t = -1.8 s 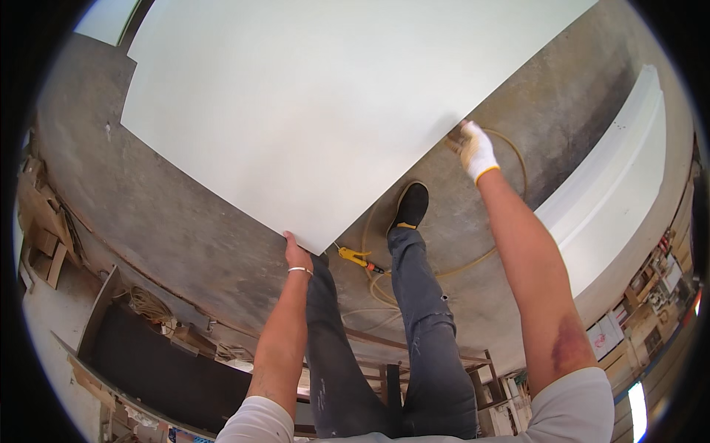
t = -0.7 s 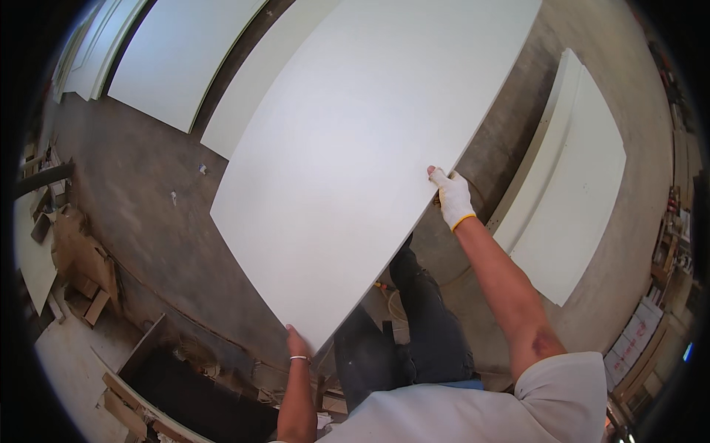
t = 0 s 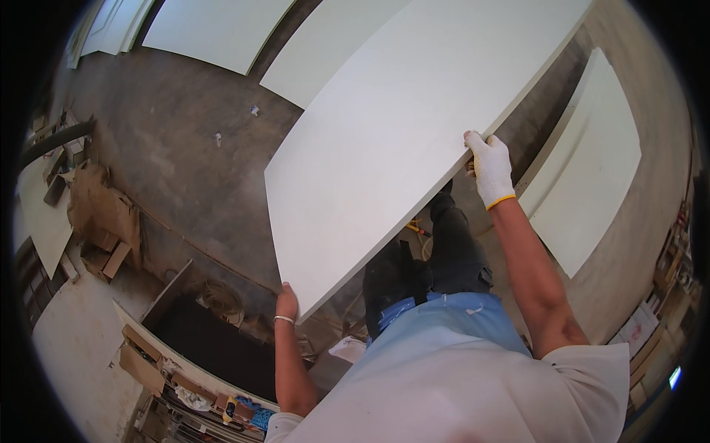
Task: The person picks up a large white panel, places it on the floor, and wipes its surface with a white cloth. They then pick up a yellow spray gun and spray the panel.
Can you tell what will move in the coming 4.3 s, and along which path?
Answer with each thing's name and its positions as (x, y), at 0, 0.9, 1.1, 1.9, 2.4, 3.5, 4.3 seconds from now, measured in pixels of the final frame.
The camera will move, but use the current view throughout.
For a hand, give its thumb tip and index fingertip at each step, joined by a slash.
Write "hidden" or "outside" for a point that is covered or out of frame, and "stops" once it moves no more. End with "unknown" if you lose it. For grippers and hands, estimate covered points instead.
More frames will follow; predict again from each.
large white panel: (394, 133) outside outside outside outside (496, 37) (604, 85)
left hand: (287, 280)/(291, 295) (261, 101)/(226, 88) (252, 81)/(216, 82) (258, 66)/(227, 74) (226, 122)/(236, 143) (242, 170)/(241, 176) outside
right hand: (469, 130)/(470, 146) outside outside unknown

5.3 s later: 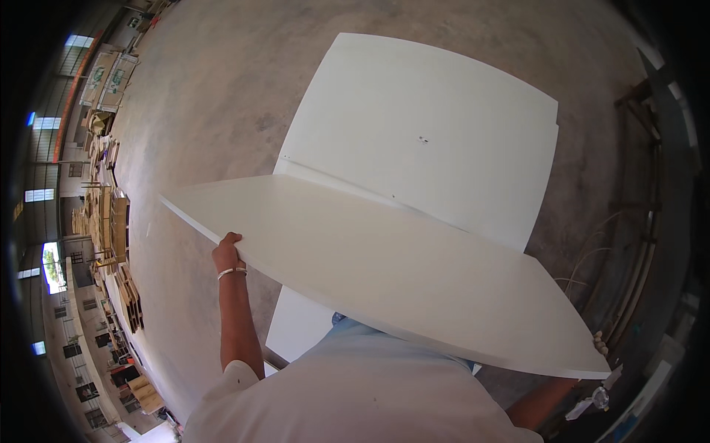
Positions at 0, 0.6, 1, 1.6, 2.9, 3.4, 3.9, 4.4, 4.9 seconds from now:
large white panel: (383, 271) (368, 226) (403, 179) (367, 207) (449, 162) (446, 178) (454, 176) (458, 171) (456, 170)
left hand: (236, 233)/(236, 235) (243, 173)/(240, 177) (324, 100)/(313, 112) (261, 176)/(263, 168) (494, 234)/(480, 259) (496, 259)/(477, 271) (421, 240)/(418, 255) (432, 228)/(428, 246) (423, 225)/(428, 240)
right hand: (602, 348)/(601, 342) (595, 344)/(592, 331) (628, 279)/(627, 269) (615, 320)/(608, 313) (589, 138)/(579, 137) (557, 201)/(559, 203) (522, 244)/(527, 249) (526, 232)/(534, 240) (518, 239)/(528, 247)

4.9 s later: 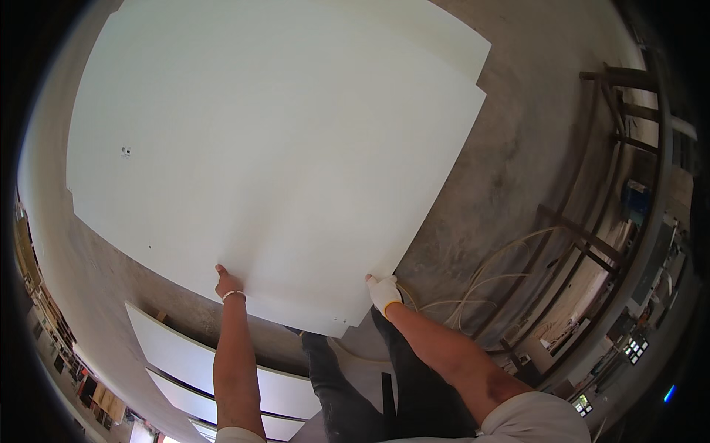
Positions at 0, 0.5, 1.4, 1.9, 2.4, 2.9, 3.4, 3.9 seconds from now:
large white panel: (266, 161) (272, 150) (286, 127) (291, 113) (288, 117) (291, 115) (286, 128) (276, 125)
left hand: (216, 261)/(233, 273) (269, 185)/(248, 169) (354, 115)/(338, 85) (358, 114)/(342, 84) (356, 118)/(342, 85) (356, 116)/(343, 85) (351, 110)/(338, 80) (338, 96)/(327, 71)
right hand: (368, 277)/(388, 283) (393, 244)/(412, 229) (414, 78)/(425, 57) (454, 111)/(467, 93) (444, 93)/(448, 76) (457, 100)/(462, 87) (427, 121)/(437, 104) (365, 293)/(370, 269)

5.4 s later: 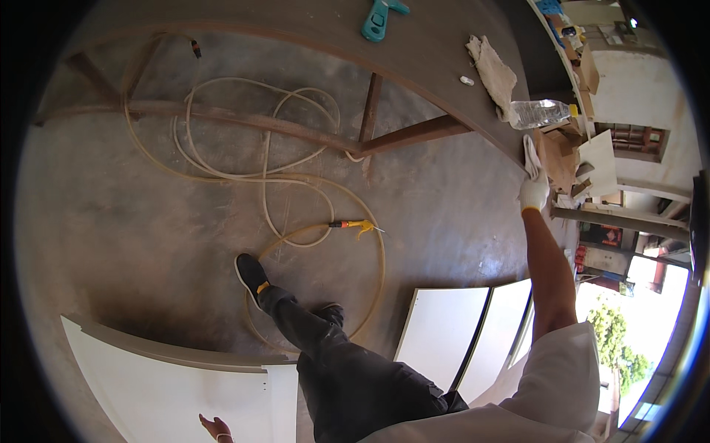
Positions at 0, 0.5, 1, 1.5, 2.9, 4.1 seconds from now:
white cloth: (531, 157) (258, 327) (177, 418) (130, 392) (98, 340) (109, 379)
left hand: (209, 416)/(191, 409) (226, 413)/(226, 397) (179, 425)/(167, 401) (148, 413)/(130, 392) (150, 408)/(152, 420) (151, 409)/(154, 421)
right hand: (527, 176)/(539, 165) (296, 341)/(265, 300) (212, 437)/(187, 438) (115, 388)/(127, 379) (107, 344)/(99, 345) (116, 388)/(109, 380)

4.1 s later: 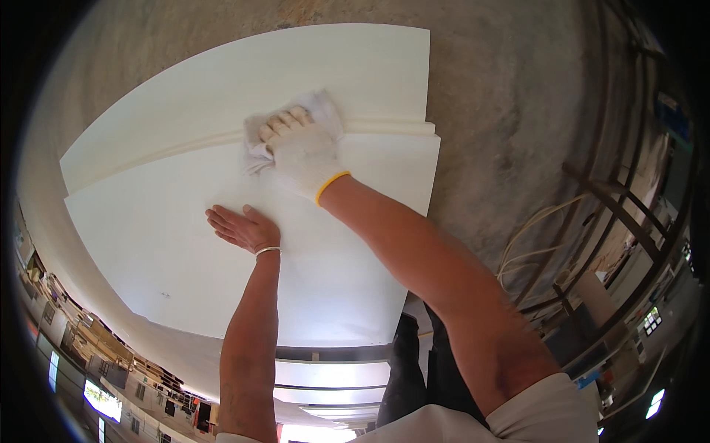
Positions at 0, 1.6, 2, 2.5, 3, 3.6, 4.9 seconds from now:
white cloth: (292, 131) (270, 167) (194, 155) (220, 141) (232, 147) (211, 153) (419, 123)
left hand: (244, 206)/(214, 207) (273, 206)/(230, 206) (278, 197)/(242, 198) (278, 196)/(241, 197) (284, 197)/(246, 197) (283, 198)/(248, 199) (246, 210)/(219, 206)
right hand: (286, 158)/(286, 129) (298, 186)/(265, 164) (219, 166)/(193, 148) (227, 155)/(201, 136) (244, 164)/(211, 146) (222, 171)/(194, 153) (425, 144)/(413, 115)

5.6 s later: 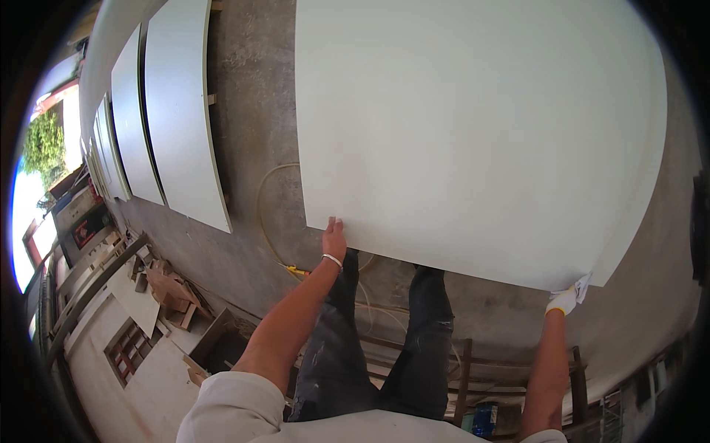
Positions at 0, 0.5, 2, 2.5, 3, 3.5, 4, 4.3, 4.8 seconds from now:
large white panel: (472, 111) (487, 93) (495, 133) stops
white cloth: (579, 289) (398, 221) (365, 282) (376, 291) (389, 253) (434, 216) (391, 208) (395, 234) (360, 140)
left hand: (336, 219)/(336, 217) (354, 232)/(354, 223) (326, 289)/(331, 283) (335, 229)/(350, 227) (326, 204)/(355, 215) (339, 218)/(356, 218) (374, 249)/(374, 237) (385, 260)/(387, 246) (406, 251)/(406, 241)
right hand: (576, 282)/(575, 282) (396, 243)/(390, 219) (365, 284)/(369, 278) (375, 302)/(379, 297) (392, 281)/(397, 269) (432, 242)/(441, 235) (399, 227)/(381, 205) (412, 252)/(389, 236) (372, 170)/(352, 153)

